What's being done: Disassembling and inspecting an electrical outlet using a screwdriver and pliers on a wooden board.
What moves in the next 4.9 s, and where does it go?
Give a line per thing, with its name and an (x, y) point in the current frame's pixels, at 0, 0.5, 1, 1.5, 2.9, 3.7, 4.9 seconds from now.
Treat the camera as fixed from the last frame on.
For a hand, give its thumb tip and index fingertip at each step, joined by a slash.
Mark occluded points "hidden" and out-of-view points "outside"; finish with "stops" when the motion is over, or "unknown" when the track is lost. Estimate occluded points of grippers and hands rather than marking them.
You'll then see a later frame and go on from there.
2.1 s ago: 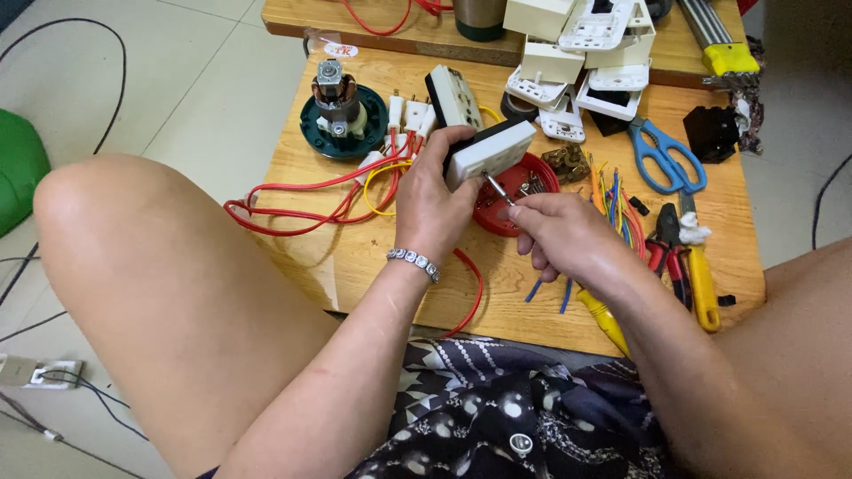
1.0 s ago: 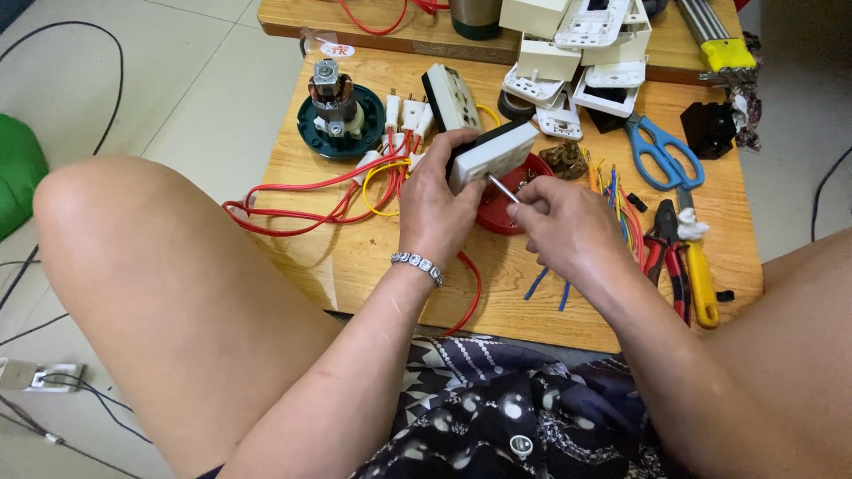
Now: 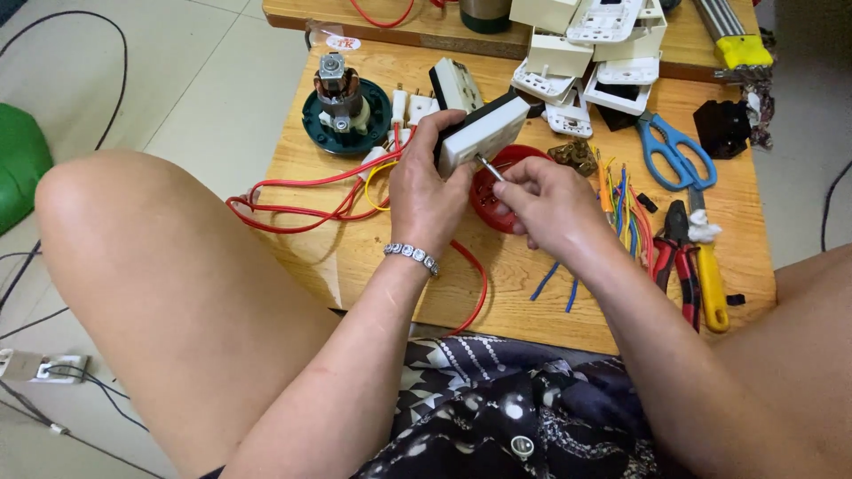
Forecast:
white and black power strip with yellow wire: (483, 132) (486, 134) (492, 136) (500, 139) (492, 142) (496, 144) (499, 141)
yellow and red screwdriver: (493, 170) (581, 283) (585, 286) (601, 285) (504, 182) (593, 290) (581, 298)
left hand: (470, 165)/(461, 112) (474, 165)/(464, 112) (477, 167)/(469, 115) (485, 172)/(481, 117) (479, 172)/(472, 120) (482, 172)/(477, 118) (476, 171)/(482, 114)
right hand: (507, 190)/(502, 189) (501, 188)/(501, 190) (509, 185)/(503, 189) (516, 178)/(506, 194) (522, 204)/(509, 198) (518, 193)/(507, 203) (512, 193)/(501, 200)

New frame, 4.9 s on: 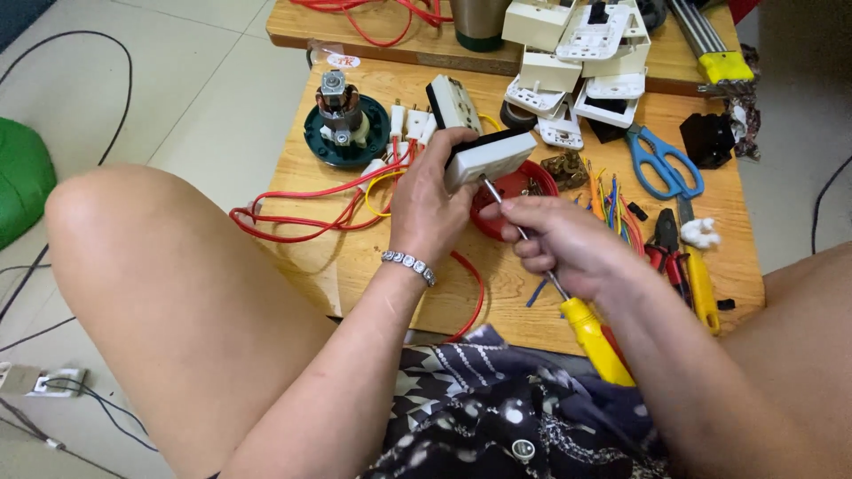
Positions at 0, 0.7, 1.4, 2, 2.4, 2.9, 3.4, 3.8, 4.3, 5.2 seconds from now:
white and black power strip with yellow wire: (491, 156) (498, 157) (497, 164) (496, 160) (488, 143) (449, 114) (446, 113) (513, 139) (544, 135) (468, 93)
yellow and red screwdriver: (571, 306) (567, 316) (563, 319) (567, 318) (559, 304) (642, 250) (625, 240) (632, 232) stops
left hand: (470, 185)/(474, 131) (479, 188)/(483, 133) (478, 195)/(484, 139) (477, 193)/(482, 139) (471, 176)/(470, 120) (440, 152)/(410, 125) (436, 149)/(407, 123) (511, 180)/(484, 135) (519, 206)/(497, 169) (459, 122)/(453, 95)
right hand: (505, 206)/(494, 212) (508, 198)/(514, 212) (504, 201)/(516, 216) (506, 191)/(492, 204) (494, 177)/(484, 201) (654, 138)/(646, 131) (656, 155)/(670, 134) (488, 153)/(505, 151) (536, 138)/(540, 145) (516, 159)/(511, 141)

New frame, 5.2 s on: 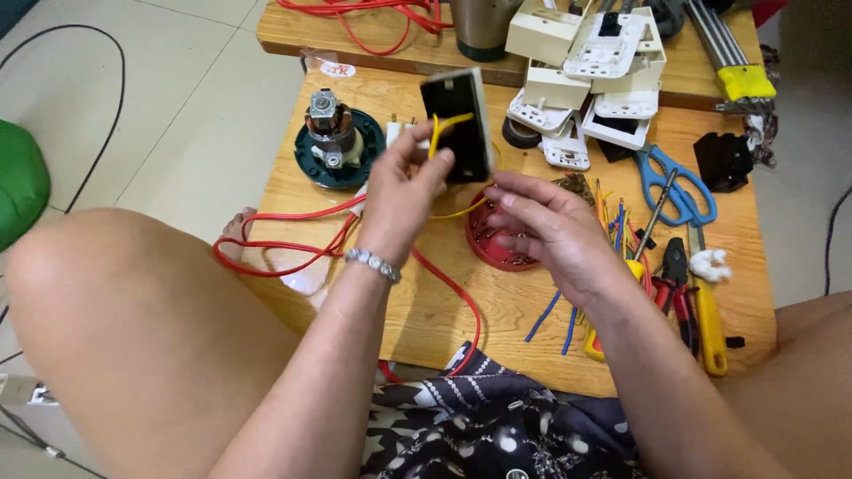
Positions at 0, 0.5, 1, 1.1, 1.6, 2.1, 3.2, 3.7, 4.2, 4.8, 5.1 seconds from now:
white and black power strip with yellow wire: (457, 125) (409, 80) (393, 90) stops
cream plastic mounting box: (546, 31) (546, 31) (546, 31) (546, 31) (519, 46) (494, 80) (434, 133) (404, 111) (418, 117) stops
white socket faceplate with black switch: (604, 45) (604, 45) (604, 45) (604, 45) (604, 45) (604, 45) (564, 57) (523, 87) (426, 213) (422, 233) (412, 239)
left hand: (446, 157)/(441, 128) (409, 126)/(397, 94) (507, 120)/(517, 51) (525, 115)/(525, 53) (531, 95)/(514, 50) (512, 126)/(485, 86) (441, 187)/(424, 149) (435, 169)/(426, 143) (424, 228)/(412, 214) (415, 249)/(406, 235) (416, 257)/(403, 236)
right hand: (505, 201)/(500, 177) (527, 191)/(513, 173) (538, 181)/(525, 164) (541, 182)/(530, 167) (556, 183)/(541, 169) (550, 179)/(540, 166) (534, 96)/(555, 72) (540, 114)/(549, 98) (536, 236)/(539, 214) (537, 290)/(542, 266) (562, 298)/(559, 270)

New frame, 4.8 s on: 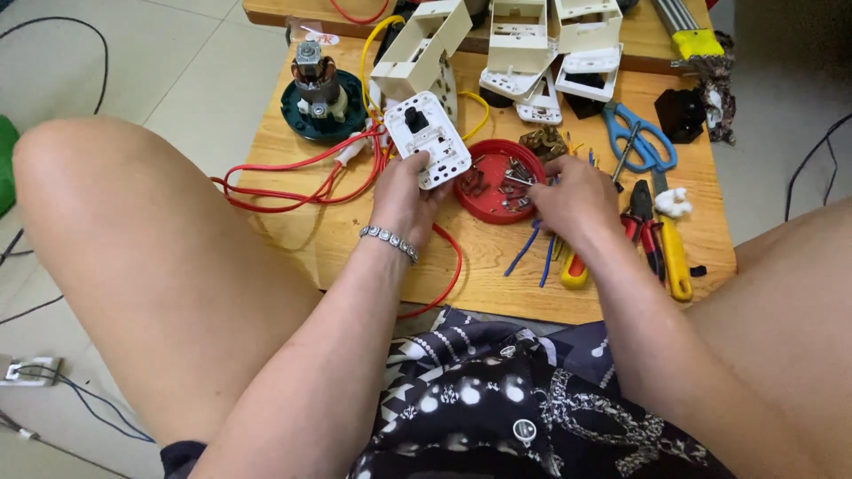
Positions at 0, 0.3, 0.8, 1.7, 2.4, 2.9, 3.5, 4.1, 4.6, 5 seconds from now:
white socket faceplate with black switch: (427, 138) (419, 143) (426, 153) (429, 164) (434, 173) stops
brown translucent socket terminal block: (543, 142) (543, 142) (543, 142) (543, 142) (543, 142) (547, 152) (557, 152) (497, 189) (489, 183) (486, 196)
left hand: (421, 149)/(412, 147) (421, 156)/(410, 146) (427, 166)/(410, 153) (430, 183)/(419, 165) (439, 191)/(429, 175) (441, 191)/(423, 170) stops
right hand: (535, 196)/(540, 179) (558, 200)/(556, 181) (554, 171)/(552, 166) (541, 206)/(546, 183) (548, 199)/(546, 193) (551, 175)/(574, 149) (543, 169)/(576, 132) (496, 213)/(494, 171) (482, 198)/(477, 172) (488, 191)/(485, 180)

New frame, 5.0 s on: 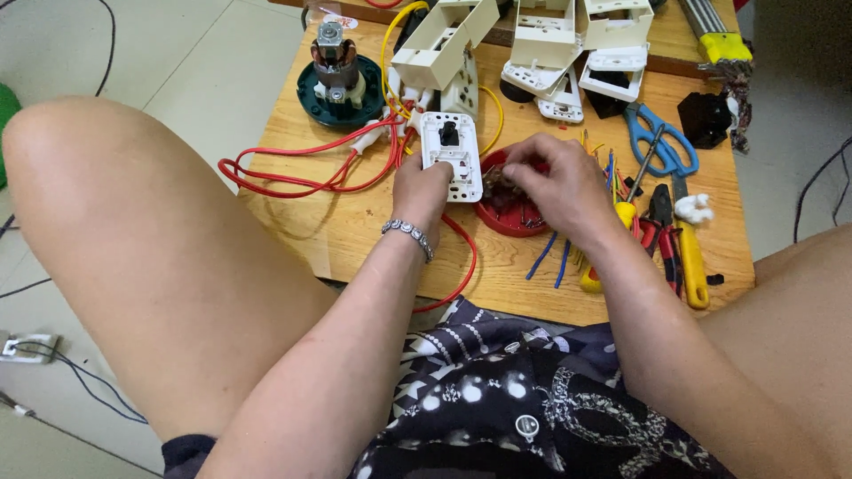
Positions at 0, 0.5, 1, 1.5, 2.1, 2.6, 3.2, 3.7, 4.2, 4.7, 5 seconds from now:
white socket faceplate with black switch: (451, 157) (451, 159) (452, 159) (449, 162) (419, 170) stops
brown translucent socket terminal block: (503, 186) (508, 180) (510, 183) (503, 181) (509, 195) (509, 195) (500, 179) (493, 143) (499, 145) (499, 147) (485, 144)
small brass contact clip: hidden hidden hidden hidden hidden (556, 134) (545, 147) (540, 128) (513, 149) hidden hidden
left hand: (456, 175)/(441, 157) (458, 178)/(439, 158) (457, 177)/(438, 158) (449, 174)/(438, 163) (514, 158)/(490, 125) (485, 175)/(482, 144) (502, 200)/(487, 175) (481, 127)/(484, 138) (480, 125)/(485, 140) (483, 127)/(487, 144) (490, 144)/(474, 141)
right hand: (510, 179)/(507, 167) (499, 185)/(499, 165) (565, 166)/(569, 144) (516, 170)/(513, 159) (516, 165)/(516, 151) (565, 141)/(557, 124) (546, 159)/(551, 144) (539, 141)/(542, 120) (522, 162)/(522, 140) (518, 166)/(525, 128) (605, 153)/(601, 142)

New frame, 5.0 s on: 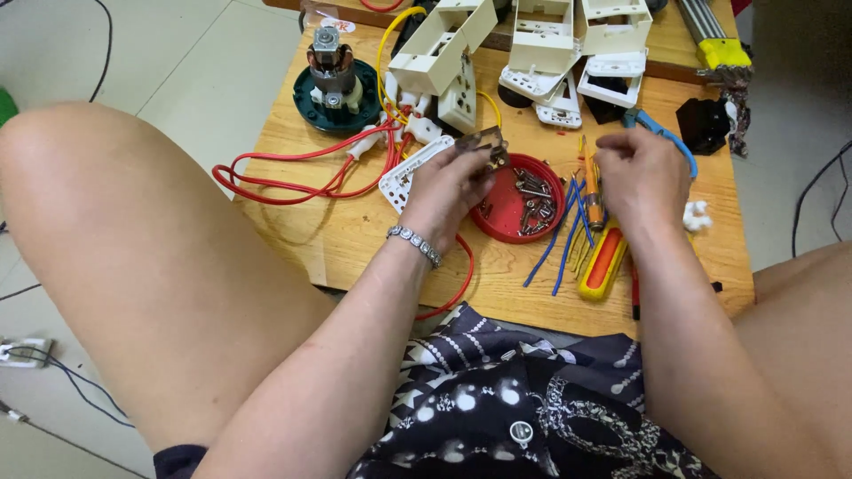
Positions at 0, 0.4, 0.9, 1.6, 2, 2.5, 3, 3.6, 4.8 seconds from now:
brown translucent socket terminal block: (485, 149) (484, 152) (500, 155) (503, 156) (490, 159) (496, 155) (505, 159) (508, 149) (518, 150)
small brass contact clip: hidden hidden (549, 132) (507, 145) hidden hidden hidden hidden hidden
left hand: (490, 149)/(474, 146) (490, 161)/(465, 144) (500, 173)/(485, 139) (509, 176)/(496, 139) (514, 169)/(497, 152) (515, 174)/(494, 145) (515, 182)/(501, 145) (524, 169)/(502, 149) (503, 149)/(499, 133)
right hand: (605, 158)/(600, 147) (572, 189)/(568, 172) (559, 149)/(558, 124) (525, 151)/(531, 141) (499, 159)/(514, 159) (517, 145)/(514, 151) (524, 155)/(537, 150) (527, 151)/(538, 145) (534, 154)/(538, 137)

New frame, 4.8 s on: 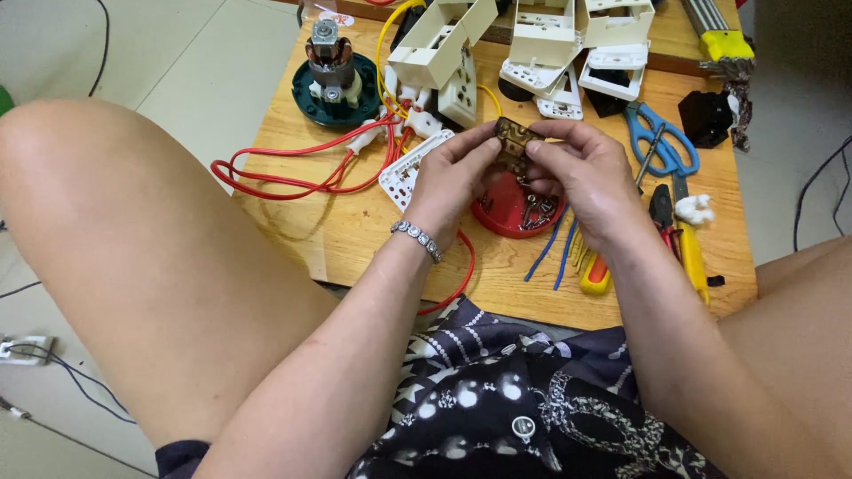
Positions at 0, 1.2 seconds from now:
white socket faceplate with black switch: (417, 169) (438, 163)
brown translucent socket terminal block: (516, 144) (539, 133)
left hand: (502, 142)/(498, 127) (419, 166)/(406, 141)
right hand: (533, 148)/(537, 131) (553, 151)/(553, 126)

